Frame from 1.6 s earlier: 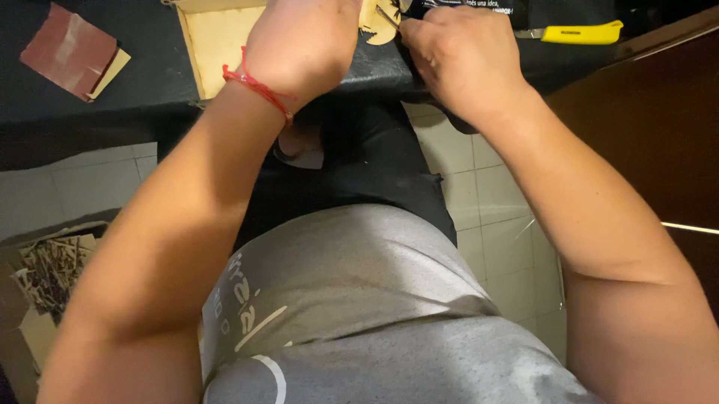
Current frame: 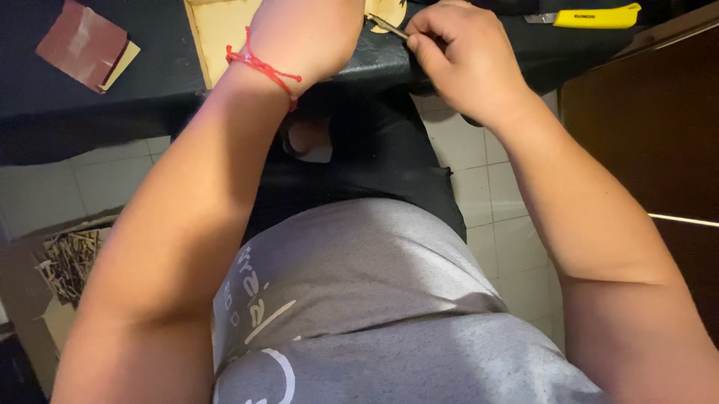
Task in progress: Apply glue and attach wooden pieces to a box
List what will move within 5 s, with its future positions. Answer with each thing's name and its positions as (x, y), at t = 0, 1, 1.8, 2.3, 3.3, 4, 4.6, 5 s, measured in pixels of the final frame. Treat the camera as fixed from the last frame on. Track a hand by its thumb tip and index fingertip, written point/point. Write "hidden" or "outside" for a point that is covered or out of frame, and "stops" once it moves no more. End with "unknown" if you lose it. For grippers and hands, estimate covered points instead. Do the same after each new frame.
thin wooden applicator stick: (390, 27) (431, 40) (432, 42) (440, 52) (444, 50) (474, 29) (503, 2) (458, 23)
flat tabbed wooden side piece: hidden outside outside outside outside (422, 15) (418, 76) (422, 96)
left hand: (330, 20)/(340, 9) outside/(364, 44) (391, 13)/(372, 81) (388, 15)/(371, 85) (397, 26)/(405, 58) (396, 65)/(401, 93) (387, 117)/(401, 97) (387, 131)/(401, 115)
right hand: (415, 37)/(414, 44) (444, 55)/(448, 59) (442, 62)/(447, 61) (455, 71)/(461, 69) (468, 61)/(463, 63) (479, 56)/(485, 50) (504, 6)/(498, 6) outside/(467, 1)

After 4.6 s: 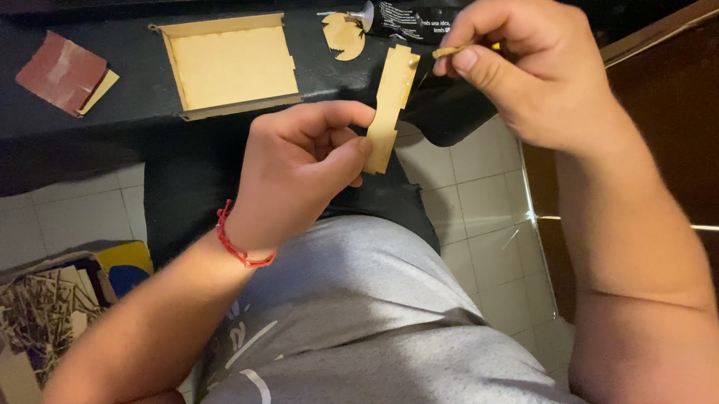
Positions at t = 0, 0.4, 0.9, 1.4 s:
thin wooden applicator stick: (452, 50) (419, 66) (423, 65) (450, 48)
flat tabbed wooden side piece: (390, 108) (395, 123) (393, 132) (388, 139)
left hand: (366, 142)/(377, 125) (367, 153)/(378, 139) (360, 162)/(373, 145) (358, 168)/(369, 149)
right hand: (452, 54)/(449, 53) (430, 43)/(425, 50) (483, 23)/(430, 44) (492, 13)/(466, 19)

